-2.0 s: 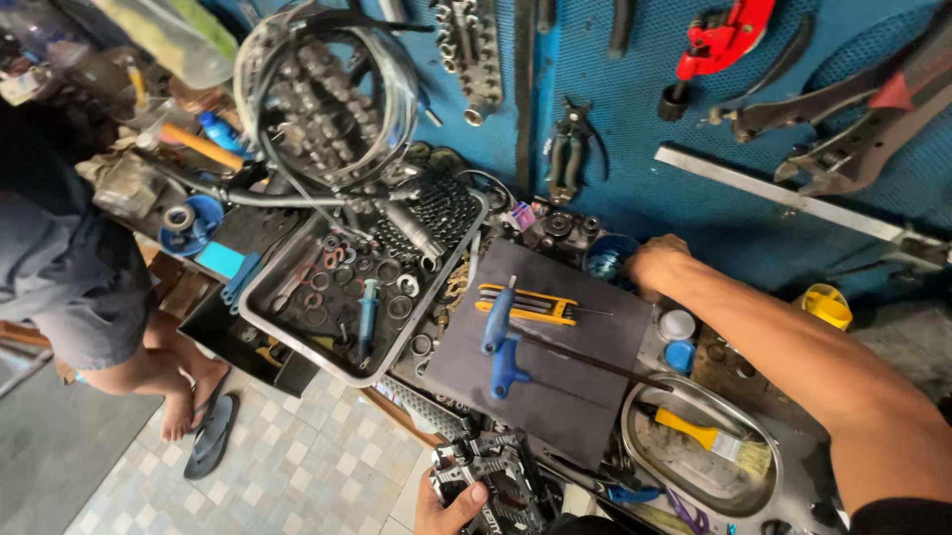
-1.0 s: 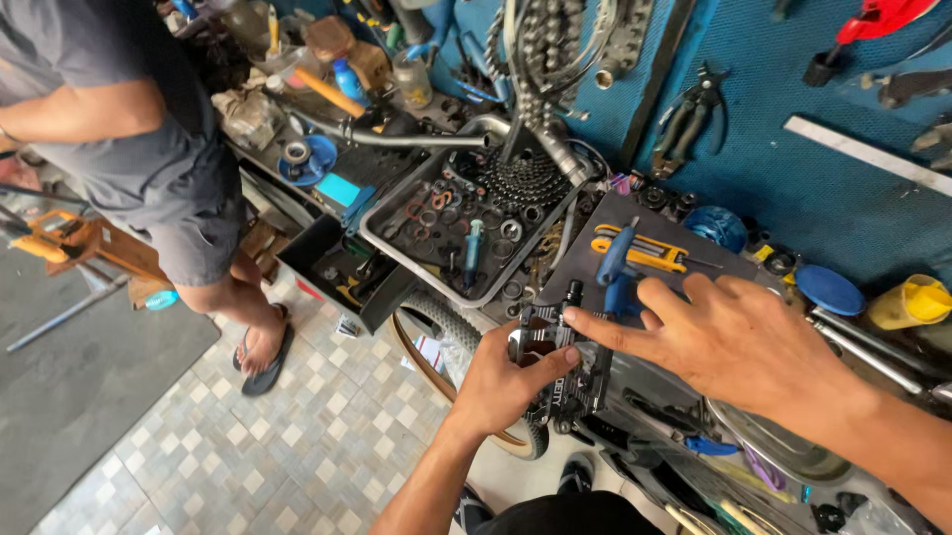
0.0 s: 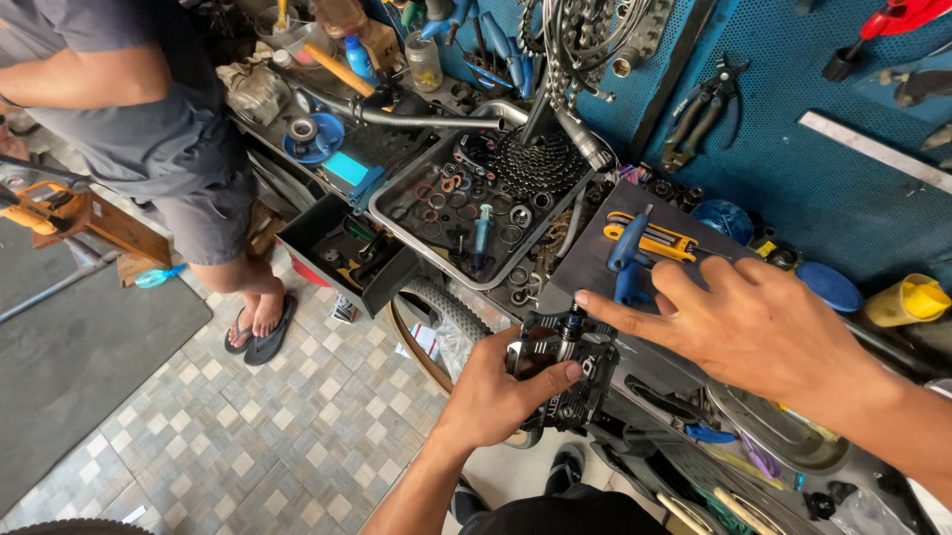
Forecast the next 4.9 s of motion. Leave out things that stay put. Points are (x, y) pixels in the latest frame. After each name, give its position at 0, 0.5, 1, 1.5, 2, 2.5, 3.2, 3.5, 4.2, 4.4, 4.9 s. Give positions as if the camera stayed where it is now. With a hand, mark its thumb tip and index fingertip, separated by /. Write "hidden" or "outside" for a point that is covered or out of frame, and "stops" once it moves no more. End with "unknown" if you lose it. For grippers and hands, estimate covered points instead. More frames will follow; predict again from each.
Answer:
silver platform pedal: (565, 367) (570, 367) (570, 362) (565, 346) (571, 339) (572, 343) (642, 357) (687, 368) (813, 433) (818, 433) (812, 408)
left hand: (576, 371)/(555, 353) (581, 372)/(555, 356) (582, 368)/(563, 357) (581, 361)/(550, 341) (588, 361)/(549, 352) (584, 357)/(553, 341) (658, 363)/(634, 344) (702, 376)/(688, 352) (826, 447)/(816, 418) (828, 449)/(818, 419) (824, 425)/(818, 399)
right hand: (688, 309)/(584, 293) (679, 300)/(594, 282) (663, 327)/(578, 303) (676, 306)/(594, 287) (680, 301)/(596, 288) (702, 288)/(616, 273) (791, 303)/(697, 287) (848, 335)/(757, 314) outside outside outside

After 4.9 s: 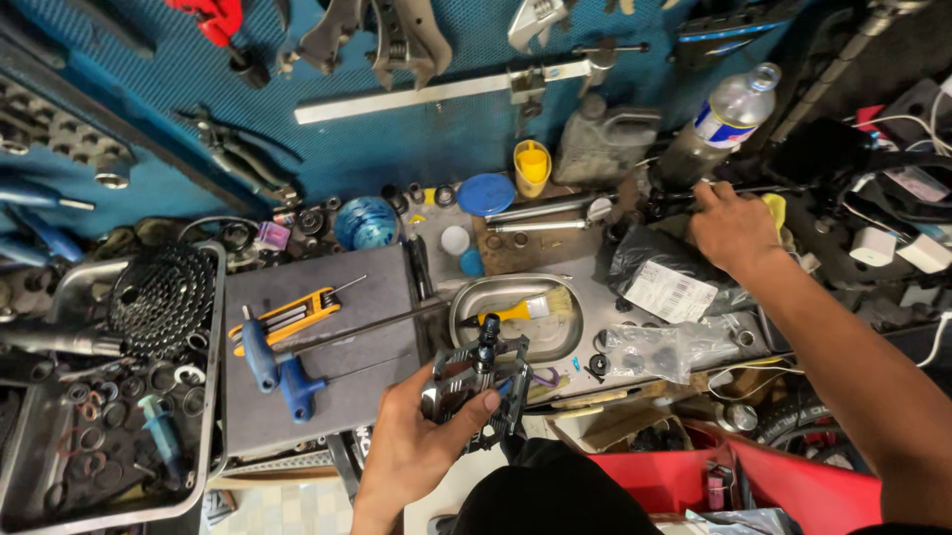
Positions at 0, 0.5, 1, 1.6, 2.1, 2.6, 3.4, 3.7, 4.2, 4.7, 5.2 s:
silver platform pedal: (482, 386) (463, 393) (431, 411) (444, 401) (452, 419) (418, 443) (401, 457) (390, 470) outside outside outside
large blue-handled hex wrench: (315, 343) (315, 343) (315, 343) (315, 343) (315, 343) (315, 343) (315, 343) (315, 343) (315, 343) (202, 502) outside
black plastic package with white label: (672, 276) (672, 276) (658, 272) (670, 251) (573, 213) (485, 186) (433, 191) (412, 210) (407, 228) hidden hidden
left hand: (494, 399)/(486, 368) (477, 402)/(466, 377) (444, 418)/(430, 400) (460, 405)/(450, 386) (462, 423)/(450, 402) (428, 448)/(419, 426) (412, 461)/(402, 435) (397, 467)/(386, 446) outside/(268, 510) outside outside
right hand: (705, 233)/(713, 235) (708, 238)/(713, 232) (643, 311)/(669, 236) (662, 312)/(720, 239) (566, 266)/(595, 192) (492, 225)/(492, 174) (425, 220)/(464, 167) (407, 216)/(415, 167) (333, 331)/(321, 315) (230, 496)/(229, 506) outside

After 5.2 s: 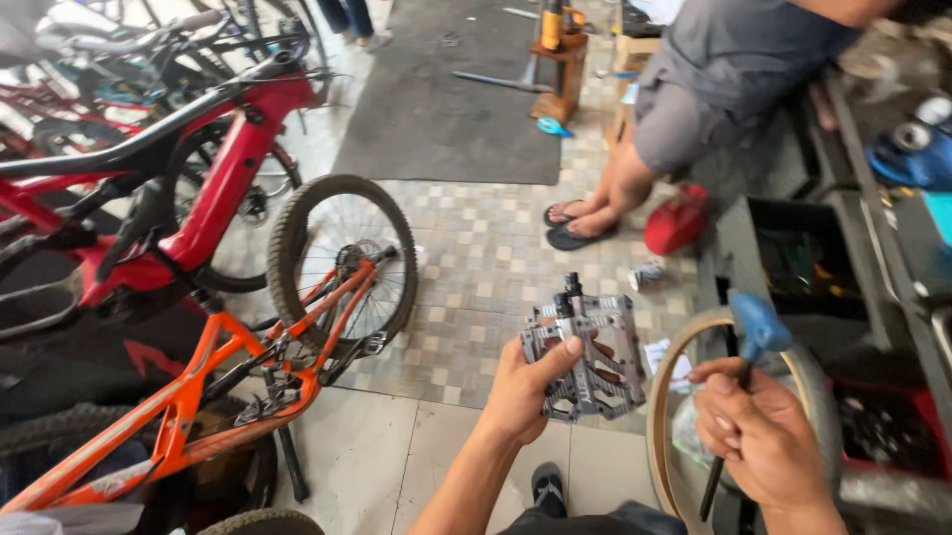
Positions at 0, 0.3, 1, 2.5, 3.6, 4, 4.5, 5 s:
silver platform pedal: (583, 357) (479, 252) (423, 40) outside (313, 90) (338, 134) (331, 141) (323, 133)
dark metal platform pedal: hidden hidden hidden outside (343, 133) (366, 161) (346, 142) (346, 142)
large blue-handled hex wrench: (739, 386) (585, 259) (476, 32) outside (316, 71) (342, 118) (337, 127) (323, 138)
left hand: (578, 342)/(588, 327) (465, 237)/(480, 231) (411, 31)/(424, 36) outside (331, 136)/(332, 137) (355, 165)/(356, 169) (323, 140)/(326, 144) (318, 132)/(319, 136)
right hand: (722, 384)/(698, 377) (569, 270)/(556, 265) (466, 38)/(456, 45) outside (313, 79)/(316, 85) (337, 124)/(341, 129) (331, 134)/(334, 139) (310, 142)/(309, 143)

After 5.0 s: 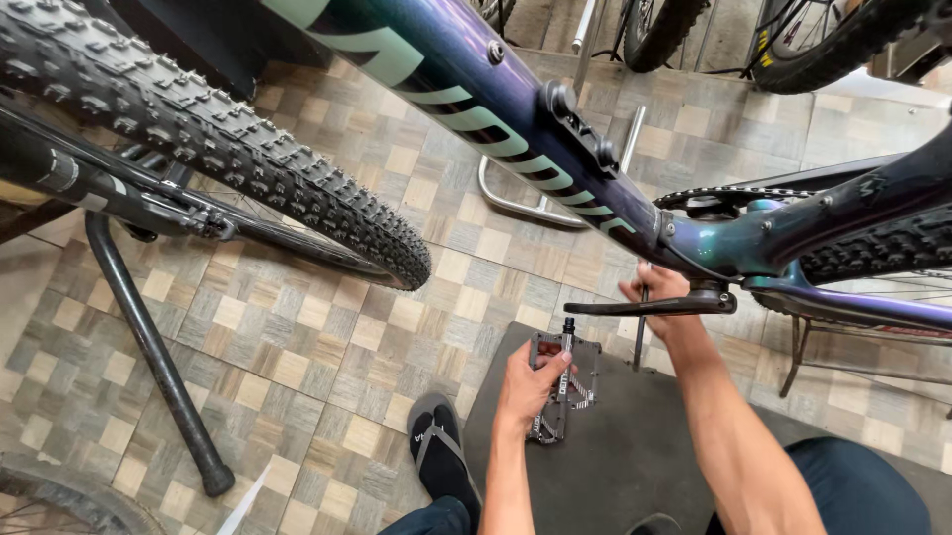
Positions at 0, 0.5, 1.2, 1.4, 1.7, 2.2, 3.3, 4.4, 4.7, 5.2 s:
large blue-handled hex wrench: (643, 312) (619, 246) (581, 252) stops
left hand: (568, 353)/(565, 349) (572, 346)/(570, 344) (573, 343)/(570, 340) (574, 343)/(571, 339) (574, 344)/(571, 340) (575, 344)/(571, 342) (573, 345)/(570, 341) (599, 271)/(595, 278) (589, 265)/(586, 273) (592, 265)/(582, 273)
right hand: (641, 270)/(640, 265) (671, 210)/(652, 197) (607, 205)/(591, 202) (614, 210)/(593, 204) (607, 201)/(581, 200) (583, 228)/(581, 225) (584, 228)/(578, 233) (622, 230)/(597, 222) (613, 226)/(587, 216) (582, 232)/(580, 227)

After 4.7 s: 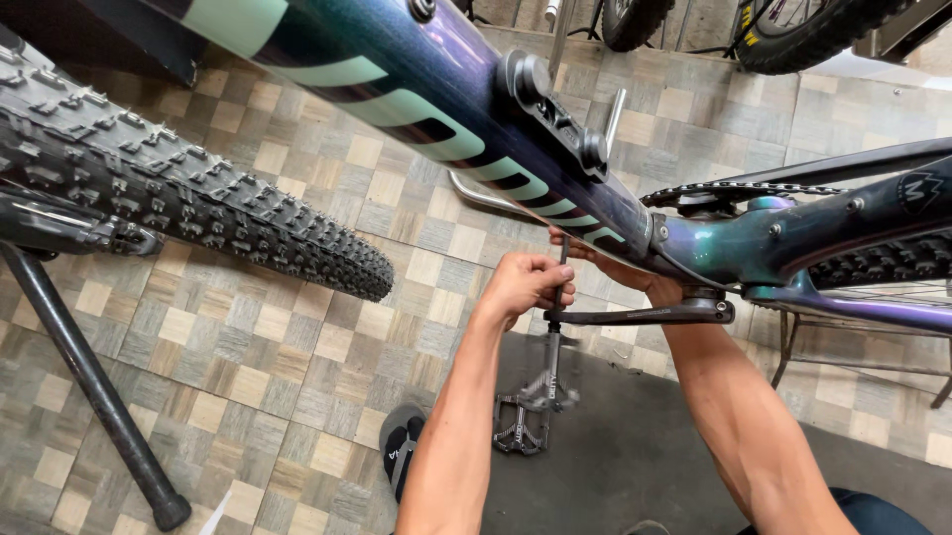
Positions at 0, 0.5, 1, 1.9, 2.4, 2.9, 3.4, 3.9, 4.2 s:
silver platform pedal: (550, 374) (550, 374) (550, 374) (550, 374) (534, 374) outside (634, 371) (607, 370) (606, 369)
large blue-handled hex wrench: (564, 256) (563, 257) (567, 256) (550, 252) (483, 219) (480, 225) (528, 264) (576, 272) (579, 267)
black bicycle crank arm: (640, 317) (640, 317) (640, 317) (640, 317) (627, 318) (817, 327) (668, 314) (658, 315) (657, 316)
left hand: (570, 268)/(568, 276) (574, 268)/(563, 276) (583, 274)/(565, 273) (559, 248)/(564, 239) (487, 272)/(489, 271) (475, 257)/(475, 242) (505, 285)/(506, 270) (564, 272)/(567, 270) (566, 267)/(567, 269)
right hand: (596, 226)/(568, 215) (562, 231)/(560, 225) (587, 228)/(570, 218) (599, 274)/(578, 267) (528, 393)/(534, 354) outside (631, 388)/(640, 364) (603, 387)/(610, 359) (604, 386)/(613, 358)

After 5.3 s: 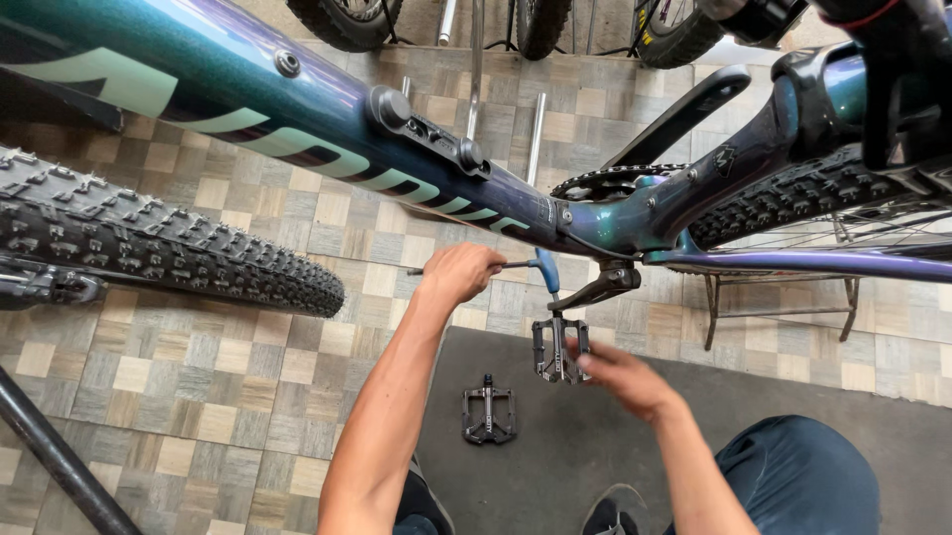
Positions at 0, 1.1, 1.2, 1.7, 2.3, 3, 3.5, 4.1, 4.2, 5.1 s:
silver platform pedal: (561, 349) (561, 349) (561, 349) (561, 349) (561, 349) (561, 349) (566, 349) (563, 341) (561, 343) (566, 328)
large blue-handled hex wrench: (509, 266) (515, 248) (518, 246) (510, 247) (509, 262) (518, 266) (525, 273) (525, 266) stops
black bicycle crank arm: (595, 291) (596, 292) (597, 292) (597, 293) (601, 294) (603, 293) (601, 302) (609, 291) (609, 289) (622, 294)
left hand: (491, 266)/(501, 266) (479, 242)/(472, 241) (486, 234)/(483, 233) (453, 228)/(457, 231) (434, 252)/(429, 255) (486, 256)/(476, 273) (485, 266)/(482, 277) (491, 258)/(491, 269) (490, 253)/(489, 264) (528, 266)/(503, 275)
right hand: (582, 357)/(573, 339) (560, 257)/(552, 260) (560, 257)/(550, 261) (558, 262)/(552, 267) (554, 269)/(553, 276) (559, 266)/(555, 268) (601, 298)/(572, 301) (545, 329)/(569, 310) (546, 329)/(570, 307) (558, 340)/(577, 310)

